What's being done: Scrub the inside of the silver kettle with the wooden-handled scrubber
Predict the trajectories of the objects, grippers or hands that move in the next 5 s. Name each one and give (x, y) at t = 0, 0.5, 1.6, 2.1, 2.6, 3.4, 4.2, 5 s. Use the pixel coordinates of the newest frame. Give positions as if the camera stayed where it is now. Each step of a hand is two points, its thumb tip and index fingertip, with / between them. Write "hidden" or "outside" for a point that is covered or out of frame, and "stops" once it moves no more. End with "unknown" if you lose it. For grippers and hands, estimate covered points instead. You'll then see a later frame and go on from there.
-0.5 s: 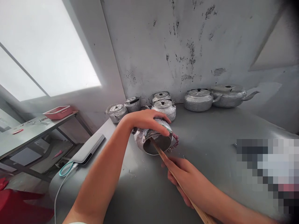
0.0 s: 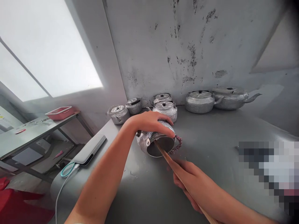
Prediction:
left hand: (175, 137)/(174, 127) (174, 143)/(172, 130) (180, 148)/(176, 134) (180, 148)/(175, 133) (181, 147)/(175, 132) (183, 149)/(176, 136) stops
right hand: (170, 158)/(171, 175) (170, 161)/(175, 184) (193, 185)/(176, 178) unknown

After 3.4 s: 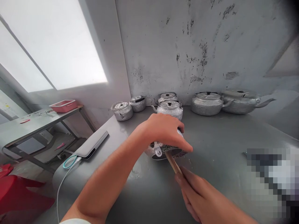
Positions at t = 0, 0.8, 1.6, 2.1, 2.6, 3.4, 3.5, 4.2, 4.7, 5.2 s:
wooden-handled scrubber: (184, 183) (186, 183) (190, 182) (188, 182) (187, 180) (185, 180) (185, 180) (184, 180) (191, 180) (185, 180)
left hand: (190, 151)/(183, 137) (189, 151)/(183, 137) (191, 152)/(183, 137) (190, 150)/(182, 134) (190, 148)/(181, 133) (188, 146)/(180, 132) (188, 146)/(180, 132) (188, 147)/(181, 132) (189, 147)/(181, 132) (186, 142)/(178, 131)
right hand: (177, 178)/(181, 198) (182, 181)/(181, 194) (183, 184)/(177, 185) (177, 176)/(176, 188) (177, 169)/(176, 184) (177, 169)/(179, 188) (177, 170)/(180, 189) (177, 170)/(176, 184) (181, 161)/(185, 181) (178, 169)/(181, 191)

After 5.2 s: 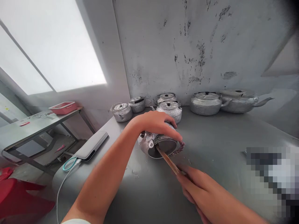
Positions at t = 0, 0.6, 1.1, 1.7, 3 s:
right hand: (178, 169)/(181, 191) (176, 175)/(176, 185) (172, 168)/(179, 183) (171, 159)/(168, 171) (175, 162)/(173, 178)

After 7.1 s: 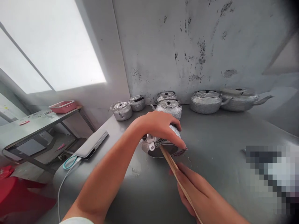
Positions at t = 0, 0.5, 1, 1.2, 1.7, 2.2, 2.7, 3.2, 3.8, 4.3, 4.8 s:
wooden-handled scrubber: (180, 181) (182, 181) (180, 180) (180, 180) (188, 176) (189, 177) (188, 176) (185, 176) (183, 176) (182, 177) (180, 177)
left hand: (186, 149)/(180, 133) (187, 147)/(180, 132) (189, 145)/(178, 129) (184, 142)/(177, 129) (184, 140)/(178, 127) (187, 137)/(184, 125) (185, 134)/(182, 125) (189, 136)/(183, 125) (184, 134)/(181, 124) (181, 131)/(180, 122) (179, 131)/(180, 122)
right hand: (170, 168)/(177, 188) (173, 164)/(177, 185) (172, 167)/(173, 185) (173, 165)/(177, 183) (179, 158)/(183, 178) (179, 160)/(181, 174) (179, 156)/(177, 167) (173, 158)/(175, 171) (171, 159)/(179, 175) (168, 157)/(176, 176) (168, 157)/(174, 175)

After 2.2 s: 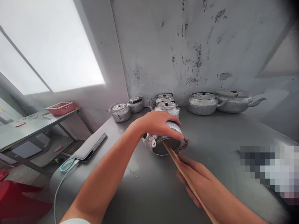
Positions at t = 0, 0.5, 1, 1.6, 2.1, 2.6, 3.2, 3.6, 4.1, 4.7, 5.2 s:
wooden-handled scrubber: (186, 178) (186, 177) (182, 177) (181, 177) (179, 178) (178, 178) (171, 178) (170, 177) (171, 177) stops
left hand: (184, 139)/(181, 127) (182, 136)/(180, 126) (186, 138)/(180, 127) (181, 135)/(178, 125) (178, 133)/(178, 124) (177, 132)/(178, 124) stops
right hand: (177, 161)/(179, 175) (176, 157)/(175, 168) (170, 159)/(173, 172) (169, 160)/(176, 176) (166, 158)/(174, 177) (166, 158)/(172, 176) (161, 155)/(161, 168) (162, 158)/(162, 170) stops

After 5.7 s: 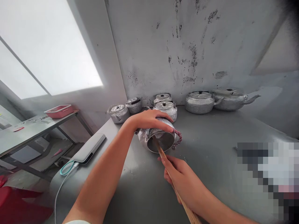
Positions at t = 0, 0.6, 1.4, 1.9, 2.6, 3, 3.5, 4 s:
left hand: (173, 130)/(174, 123) (172, 130)/(174, 123) (172, 130)/(174, 123) (165, 134)/(166, 124) (167, 138)/(167, 126) (169, 136)/(170, 127) stops
right hand: (161, 156)/(163, 170) (161, 156)/(167, 173) (160, 156)/(156, 162) (162, 156)/(159, 164) (160, 157)/(165, 174) (158, 156)/(162, 172) (158, 155)/(157, 168) (158, 156)/(158, 167)

